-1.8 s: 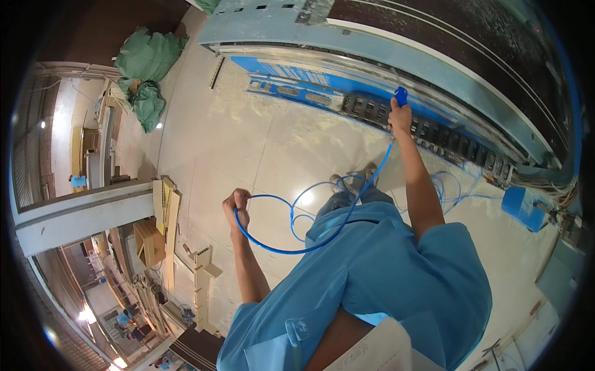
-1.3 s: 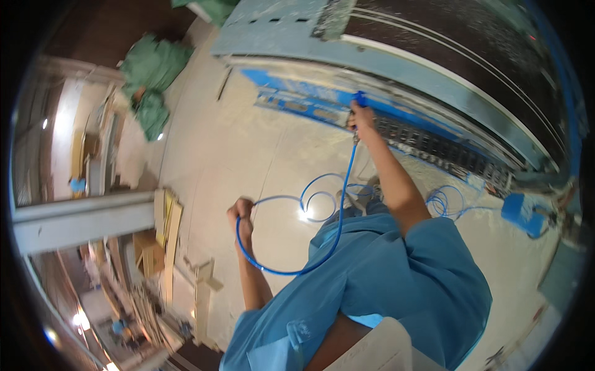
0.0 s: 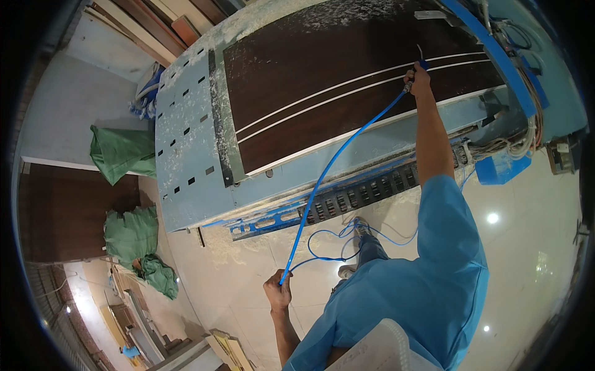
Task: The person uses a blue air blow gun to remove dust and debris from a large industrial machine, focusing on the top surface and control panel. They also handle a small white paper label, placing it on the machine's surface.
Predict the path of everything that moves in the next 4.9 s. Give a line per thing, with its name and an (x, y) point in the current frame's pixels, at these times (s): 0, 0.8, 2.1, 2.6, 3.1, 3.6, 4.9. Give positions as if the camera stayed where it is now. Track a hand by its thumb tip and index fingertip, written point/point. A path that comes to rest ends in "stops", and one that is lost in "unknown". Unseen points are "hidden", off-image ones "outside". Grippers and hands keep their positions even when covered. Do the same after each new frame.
blue air blow gun: (421, 66) (294, 149) (200, 204) (188, 149) (211, 131) (244, 179) outside
blue air hose: (325, 172) (312, 280) (196, 288) (177, 241) (157, 193) (166, 193) (238, 330)
left hand: (287, 271)/(289, 275) (255, 310)/(268, 313) (168, 299)/(178, 301) (157, 263)/(165, 266) (156, 246)/(162, 253) (155, 246)/(161, 252) (223, 323)/(228, 322)
right hand: (418, 62)/(415, 69) (293, 158)/(302, 157) (201, 209)/(207, 210) (187, 151)/(189, 156) (208, 129)/(209, 132) (240, 173)/(240, 177) outside

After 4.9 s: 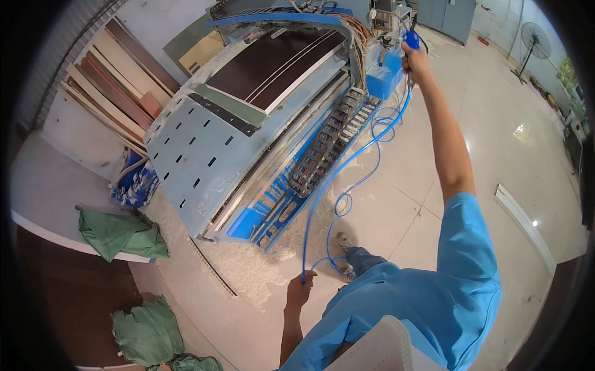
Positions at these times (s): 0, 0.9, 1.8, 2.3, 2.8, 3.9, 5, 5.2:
blue air blow gun: (411, 41) (499, 213) (509, 155) (495, 108) (477, 91) (471, 67) (420, 19) (409, 15)
blue air hose: (333, 176) (483, 254) (489, 171) (491, 135) (464, 102) (451, 63) (432, 37) (438, 38)
left hand: (311, 273)/(315, 275) (428, 233)/(423, 229) (446, 151)/(442, 150) (457, 121)/(453, 122) (438, 98)/(436, 104) (432, 57)/(432, 62) (440, 54)/(444, 57) (437, 54)/(440, 58)
right hand: (401, 42)/(406, 53) (503, 214)/(508, 223) (509, 154)/(512, 162) (495, 108)/(498, 114) (475, 91)/(478, 95) (468, 66)/(469, 67) (420, 19)/(422, 22) (410, 15)/(413, 18)

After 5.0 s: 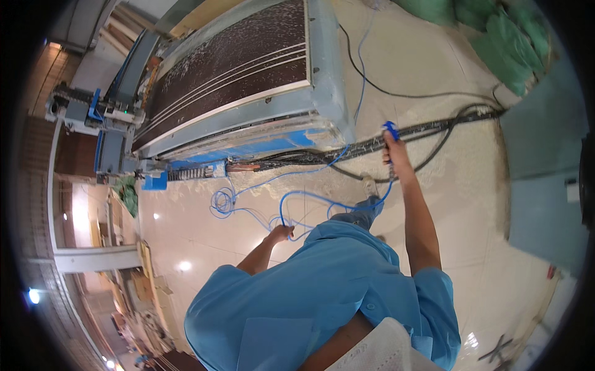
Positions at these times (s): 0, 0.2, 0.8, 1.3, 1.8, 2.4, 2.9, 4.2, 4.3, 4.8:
blue air blow gun: (390, 131) (355, 101) (331, 45) (342, 30) (322, 5) (289, 9) (237, 34) (307, 15) (312, 16) (340, 25)
blue air hose: (321, 198) (343, 212) (330, 130) (344, 76) (326, 39) (298, 31) (276, 39) (325, 45) (335, 51) (380, 76)
left hand: (294, 227)/(291, 237) (303, 220)/(302, 227) (285, 183)/(292, 189) (285, 112)/(288, 120) (271, 63)/(274, 68) (265, 47)/(264, 50) (265, 56)/(258, 58) (279, 83)/(275, 87) (286, 99)/(284, 102) (339, 139)/(336, 141)
right hand: (386, 132)/(387, 144) (352, 103)/(361, 115) (330, 48)/(337, 55) (343, 32)/(348, 33) (322, 7)/(327, 7) (291, 9)/(294, 8) (241, 31)/(239, 31) (312, 15)/(315, 14) (317, 16)/(319, 15) (341, 26)/(343, 28)

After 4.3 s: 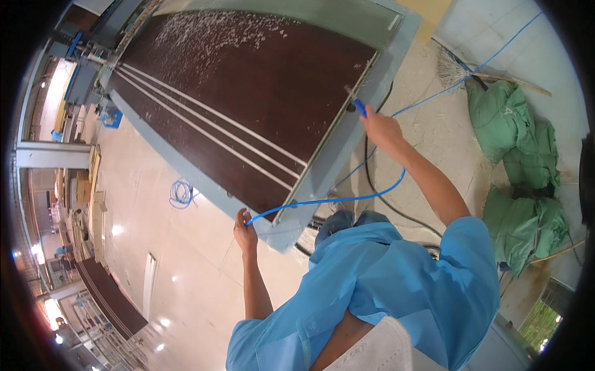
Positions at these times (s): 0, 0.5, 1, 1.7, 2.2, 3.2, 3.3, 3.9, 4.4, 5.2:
blue air blow gun: (360, 108) (375, 165) (373, 165) (235, 164) (205, 106) (159, 98) (158, 91) (186, 51) (189, 16) (169, 15)
blue air hose: (335, 200) (346, 268) (333, 271) (182, 282) (130, 196) (102, 126) (103, 122) (125, 71) (143, 59) (135, 60)
left hand: (248, 213)/(246, 209) (269, 287)/(268, 282) (263, 291)/(261, 287) (139, 311)/(133, 310) (103, 258)/(104, 258) (89, 178)/(94, 178) (91, 171)/(95, 172) (115, 123)/(117, 119) (142, 96)/(144, 89) (143, 99)/(145, 91)
right hand: (364, 118)/(371, 113) (373, 173)/(377, 166) (369, 173)/(374, 169) (232, 167)/(237, 171) (204, 104)/(203, 114) (158, 98)/(159, 106) (158, 91)/(159, 99) (186, 48)/(183, 54) (188, 15)/(188, 19) (167, 15)/(168, 19)

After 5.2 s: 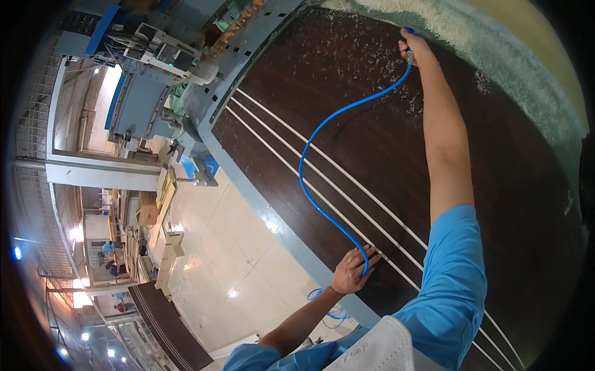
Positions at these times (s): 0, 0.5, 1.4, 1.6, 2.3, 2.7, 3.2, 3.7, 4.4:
blue air blow gun: (407, 33) (419, 43) (391, 24) (421, 31) (492, 91) (547, 149) (553, 186) (533, 262) (445, 139)
blue air hose: (321, 127) (338, 154) (337, 157) (345, 153) (378, 151) (430, 169) (457, 185) (452, 213) (280, 217)
left hand: (371, 268)/(379, 256) (370, 266)/(379, 254) (372, 265)/(380, 253) (372, 265)/(380, 253) (370, 261)/(377, 250) (368, 258)/(376, 247) (368, 254)/(374, 243) (365, 263)/(371, 254) (288, 317)/(289, 310)
right hand: (400, 28)/(400, 40) (419, 53)/(429, 52) (401, 33)/(403, 27) (426, 41)/(431, 36) (496, 102)/(498, 100) (546, 160)/(547, 159) (547, 192)/(548, 192) (536, 261)/(525, 264) (448, 133)/(437, 147)

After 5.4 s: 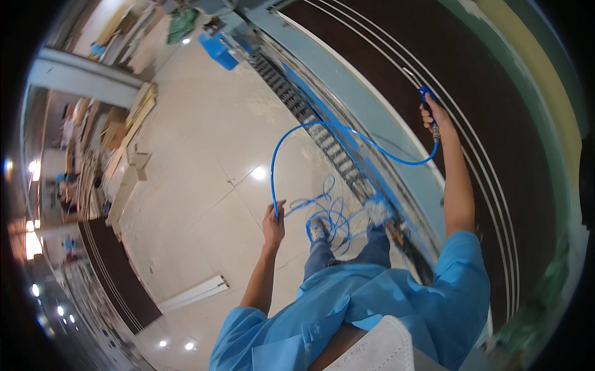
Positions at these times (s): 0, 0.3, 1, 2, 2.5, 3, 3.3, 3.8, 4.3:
blue air blow gun: (426, 94) (453, 211) (451, 324) (450, 343) (361, 347) hidden hidden hidden hidden
blue air hose: (311, 122) (321, 172) (365, 254) (386, 314) (362, 347) (350, 321) (472, 275) stops
left hand: (282, 207)/(284, 200) (253, 206)/(255, 199) (258, 246)/(261, 241) (295, 269)/(296, 263) (353, 338)/(352, 336) (349, 331)/(347, 328) (359, 353)/(358, 348) outside outside
right hand: (428, 93)/(424, 108) (457, 208)/(446, 218) (456, 323)/(449, 317) (453, 343)/(444, 340) (367, 356)/(362, 348) (323, 369)/(320, 366) outside outside outside

